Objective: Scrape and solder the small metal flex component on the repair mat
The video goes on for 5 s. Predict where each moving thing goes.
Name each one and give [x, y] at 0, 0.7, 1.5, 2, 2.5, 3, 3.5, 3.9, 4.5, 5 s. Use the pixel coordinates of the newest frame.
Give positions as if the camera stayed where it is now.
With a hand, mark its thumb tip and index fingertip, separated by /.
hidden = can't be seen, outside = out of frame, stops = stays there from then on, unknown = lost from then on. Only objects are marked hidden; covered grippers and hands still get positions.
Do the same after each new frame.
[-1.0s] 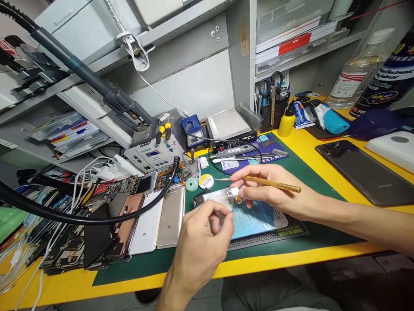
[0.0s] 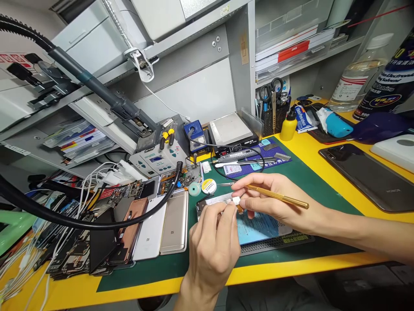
gold-handled scraper knife: [270, 194] [271, 194] [278, 207] [277, 199] [272, 189] [278, 192] [277, 192] [274, 189] [267, 191] [282, 221]
small metal component with orange flex cable: [237, 202] [236, 202] [235, 203] [236, 205] [237, 206] [239, 206] [239, 211] [239, 211] [242, 221] [238, 245]
left hand: [230, 213]/[236, 205] [231, 218]/[241, 206] [233, 205]/[226, 200] [242, 209]/[238, 206] [240, 211]/[243, 201] [243, 212]/[243, 201] [241, 208]/[236, 206] [236, 204]/[233, 207] [227, 228]/[241, 221] [226, 254]/[237, 251]
right hand: [238, 203]/[233, 192] [239, 203]/[233, 193] [239, 204]/[232, 199] [236, 202]/[234, 197] [238, 205]/[234, 194] [239, 203]/[236, 195] [238, 204]/[235, 198] [240, 208]/[232, 194] [240, 213]/[233, 202] [245, 251]/[233, 233]

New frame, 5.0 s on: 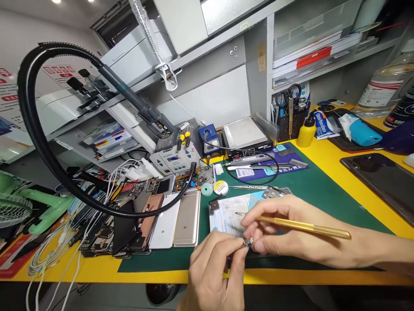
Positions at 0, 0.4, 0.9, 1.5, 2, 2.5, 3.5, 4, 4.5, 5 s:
gold-handled scraper knife: [294, 225] [307, 242] [294, 227] [285, 211] [285, 207] [289, 208] [288, 203] [301, 216] [298, 208] [311, 160]
small metal component with orange flex cable: [248, 243] [250, 250] [245, 240] [244, 228] [245, 224] [244, 223] [252, 229] [249, 221] [251, 223] [247, 220]
left hand: [236, 251]/[247, 249] [247, 256]/[248, 264] [245, 252]/[248, 255] [242, 232]/[251, 248] [244, 226]/[253, 242] [240, 231]/[248, 238] [232, 248]/[248, 232] [248, 223]/[246, 227] [247, 220]/[241, 227] [246, 218]/[240, 225]
right hand: [256, 248]/[245, 231] [256, 253]/[247, 246] [249, 240]/[244, 231] [250, 229]/[245, 218] [248, 220]/[243, 213] [250, 224]/[244, 212] [252, 222]/[243, 206] [251, 218]/[245, 207] [252, 216]/[246, 207] [267, 164]/[264, 160]

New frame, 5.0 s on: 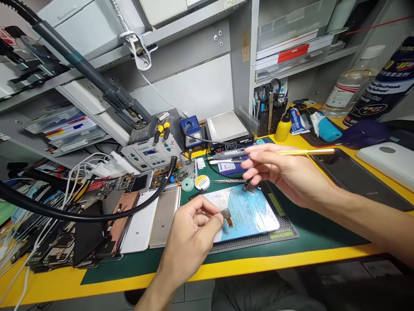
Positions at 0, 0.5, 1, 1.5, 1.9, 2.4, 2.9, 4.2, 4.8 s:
gold-handled scraper knife: [288, 153] [286, 151] [288, 151] [281, 184] [277, 223] [258, 229] [258, 236] [271, 219] [284, 190]
left hand: [226, 213]/[219, 220] [227, 213]/[224, 218] [217, 214]/[219, 216] [225, 234]/[230, 214] [226, 234]/[230, 215] [227, 238]/[231, 216] [225, 235]/[230, 214] [226, 235]/[228, 215] [220, 217]/[226, 211]
right hand: [247, 157]/[245, 153] [252, 159]/[246, 152] [251, 160]/[245, 154] [243, 195]/[239, 196] [248, 218]/[235, 215] [251, 230]/[234, 222] [249, 224]/[235, 218] [245, 210]/[231, 210] [244, 189]/[245, 192]

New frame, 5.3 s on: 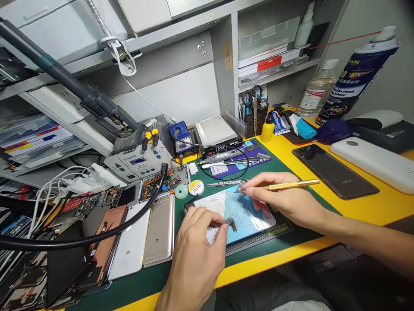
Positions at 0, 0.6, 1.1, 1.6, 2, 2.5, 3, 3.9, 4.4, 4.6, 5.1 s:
gold-handled scraper knife: [280, 187] [285, 173] [282, 184] [284, 225] [286, 231] [292, 218] [298, 216] [304, 210] [304, 206] stops
small metal component with orange flex cable: [230, 223] [205, 221] [209, 229] [220, 226] [218, 225] [220, 223] hidden hidden hidden hidden hidden
left hand: [221, 221]/[224, 227] [202, 224]/[199, 224] [205, 228]/[205, 228] [216, 225]/[219, 231] [212, 223]/[214, 230] [221, 230]/[223, 212] [244, 242]/[241, 210] [267, 239]/[248, 204] [241, 236]/[234, 203] [249, 238]/[239, 207] [244, 237]/[236, 203]
right hand: [243, 190]/[243, 193] [248, 172]/[247, 180] [244, 189]/[246, 193] [255, 217]/[245, 222] [256, 217]/[248, 222] [258, 208]/[248, 209] [260, 206]/[254, 206] [264, 197]/[257, 198] [264, 194]/[258, 196] stops

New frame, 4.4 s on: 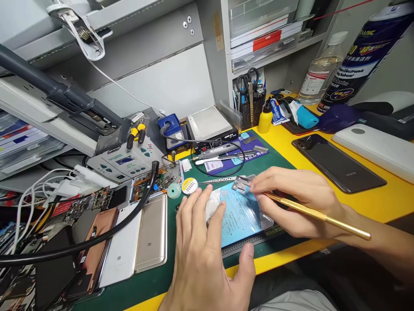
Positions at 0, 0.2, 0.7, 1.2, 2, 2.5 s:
left hand: [236, 240]/[227, 204] [244, 242]/[234, 208] [238, 242]/[229, 205] [244, 246]/[240, 213] [226, 250]/[228, 214] [245, 255]/[240, 218]

